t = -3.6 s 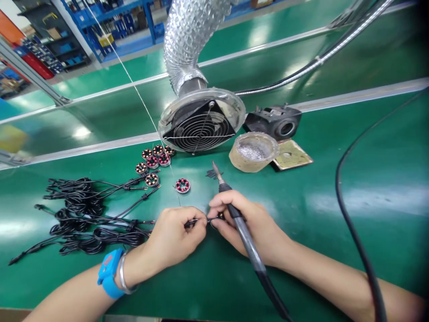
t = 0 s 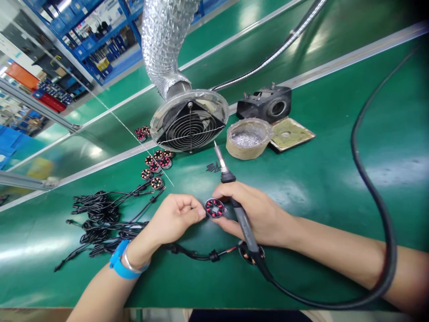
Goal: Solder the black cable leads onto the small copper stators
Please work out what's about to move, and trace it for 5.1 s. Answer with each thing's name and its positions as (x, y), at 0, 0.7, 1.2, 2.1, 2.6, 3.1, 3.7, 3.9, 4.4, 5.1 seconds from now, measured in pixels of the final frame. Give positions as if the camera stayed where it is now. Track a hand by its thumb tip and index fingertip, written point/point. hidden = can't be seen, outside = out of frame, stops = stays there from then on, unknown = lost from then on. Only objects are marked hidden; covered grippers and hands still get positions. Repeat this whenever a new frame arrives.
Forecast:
soldering iron: (241, 215) (242, 210) (241, 212) (248, 251) (252, 263) (258, 253) (240, 241) (253, 221) (243, 228) (240, 230)
black cable: hidden hidden hidden (137, 237) (150, 255) (127, 243) (115, 249) (131, 239) (137, 235) (141, 232)
thin solder wire: (114, 115) (103, 120) (98, 125) (96, 130) (91, 144) (76, 123) (57, 104) (73, 95) (94, 108) (99, 118)
left hand: (209, 214)/(201, 220) (213, 215)/(206, 220) (209, 207)/(200, 215) (136, 242)/(140, 235) (139, 269)/(146, 258) (189, 240)/(187, 242) (202, 216)/(204, 231) (203, 215)/(203, 232) (204, 207)/(205, 224) (204, 208)/(203, 222)
right hand: (219, 212)/(217, 203) (219, 211)/(218, 200) (220, 212)/(217, 204) (238, 255)/(222, 250) (239, 254)/(221, 253) (226, 242)/(219, 231) (213, 222)/(210, 232) (217, 213)/(216, 208) (213, 214)/(213, 214) (216, 212)/(213, 211)

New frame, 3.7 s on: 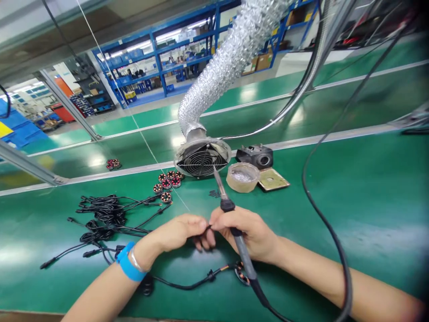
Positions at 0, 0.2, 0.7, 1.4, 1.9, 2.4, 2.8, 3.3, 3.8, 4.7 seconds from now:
soldering iron: (239, 240) (249, 230) (241, 235) (238, 237) (239, 234) (239, 233) (237, 235) (271, 218) (269, 219) (267, 231)
black cable: (137, 234) (149, 231) (155, 229) (156, 229) (154, 230) (154, 230) (155, 228) stops
thin solder wire: (137, 125) (145, 122) (152, 131) (151, 137) (157, 134) (161, 133) (161, 135) (160, 143) (162, 146) (164, 149)
left hand: (212, 219)/(209, 238) (211, 221)/(206, 240) (212, 217)/(209, 234) (210, 220)/(207, 233) (212, 229)/(209, 240) (210, 229)/(205, 240) (212, 219)/(206, 228) (206, 216)/(205, 221) stops
right hand: (219, 226)/(218, 230) (221, 223)/(222, 216) (218, 224)/(219, 221) (220, 223)/(219, 219) (219, 224)/(213, 221) (218, 223)/(211, 216) (216, 219)/(213, 219) (240, 212)/(230, 204) (241, 213)/(236, 215) (242, 223)/(230, 220)

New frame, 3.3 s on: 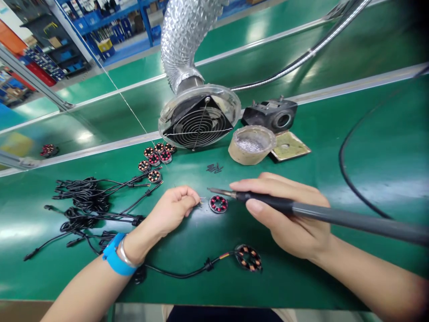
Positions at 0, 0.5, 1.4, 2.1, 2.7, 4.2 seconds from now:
soldering iron: (298, 209) (290, 207) (289, 228) (264, 215) (247, 219) (300, 225)
thin solder wire: (127, 103) (131, 109) (135, 113) (132, 113) (133, 111) (122, 115)
left hand: (200, 198)/(198, 204) (200, 199)/(199, 205) (201, 199)/(200, 206) (202, 200)/(199, 209) (202, 203)/(200, 212) (202, 207)/(202, 215)
right hand: (246, 198)/(232, 189) (246, 198)/(240, 201) (248, 213)/(232, 211) (228, 198)/(217, 186) (217, 203)/(204, 197) (255, 218)/(237, 216)

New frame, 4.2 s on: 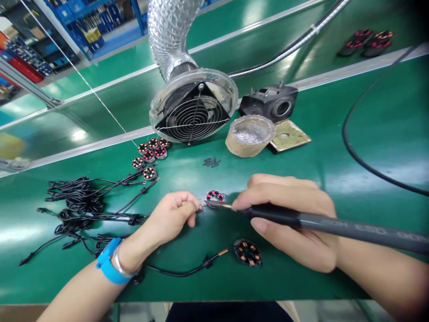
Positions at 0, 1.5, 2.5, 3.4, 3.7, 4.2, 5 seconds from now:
soldering iron: (302, 221) (274, 223) (251, 215) (285, 208) (303, 222) (298, 227) (309, 183)
thin solder wire: (107, 109) (102, 106) (101, 102) (104, 107) (107, 110) (109, 111) (105, 108)
right hand: (254, 215)/(235, 213) (226, 198)/(212, 193) (219, 207)/(209, 203) (234, 193)/(218, 181) (258, 213)/(238, 211) (254, 219)/(236, 219) (269, 160)/(259, 146)

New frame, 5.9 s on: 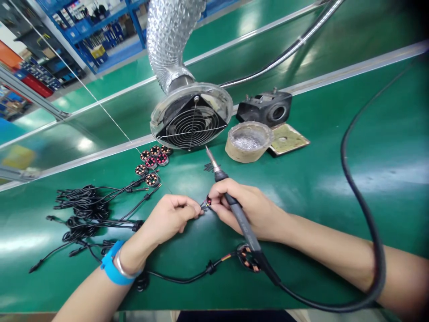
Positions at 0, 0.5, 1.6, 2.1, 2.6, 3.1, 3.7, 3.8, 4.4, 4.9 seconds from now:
soldering iron: (239, 215) (239, 216) (234, 219) (234, 219) (234, 218) (233, 220) (234, 221) (234, 221) (234, 222) (240, 217)
small pink-wound stator: (210, 201) (208, 202) (210, 210) stops
thin solder wire: (107, 112) (109, 115) (115, 111) (124, 111) (126, 111) (126, 112) (125, 109) (122, 110) (121, 109) (108, 113)
left hand: (201, 208)/(201, 216) (203, 209)/(204, 216) (202, 209)/(203, 213) (198, 211)/(200, 221) (196, 211)/(199, 215) (199, 211)/(196, 218) (188, 215)/(188, 210) (188, 212)/(188, 209) (197, 206)/(198, 213) (201, 209)/(205, 211)
right hand: (218, 204)/(213, 203) (214, 207)/(211, 207) (216, 207)/(205, 205) (214, 209)/(204, 207) (217, 208)/(203, 202) (211, 208)/(201, 204) (211, 208)/(198, 199) (210, 208)/(198, 201) (208, 207)/(198, 199) (212, 201)/(204, 193)

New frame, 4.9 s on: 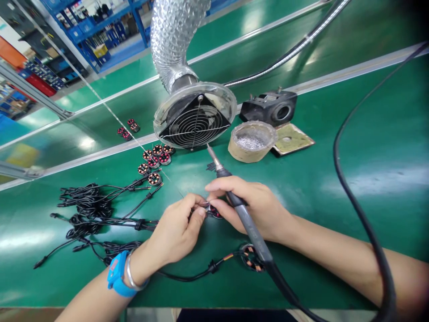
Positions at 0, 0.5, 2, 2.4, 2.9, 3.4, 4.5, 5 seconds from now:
soldering iron: (244, 216) (244, 215) (237, 213) (240, 203) (295, 199) (298, 211) (303, 222) (299, 185)
thin solder wire: (113, 112) (118, 111) (122, 119) (119, 115) (129, 119) (133, 123) (134, 123) (131, 124)
left hand: (204, 209)/(208, 211) (202, 207)/(205, 218) (203, 203)/(202, 214) (204, 202)/(202, 211) stops
right hand: (216, 200)/(208, 193) (215, 203)/(206, 191) (215, 205)/(205, 198) (214, 199)/(209, 189) (244, 192)/(226, 181) (254, 207)/(244, 208) (262, 213)/(245, 214) (257, 166)/(249, 155)

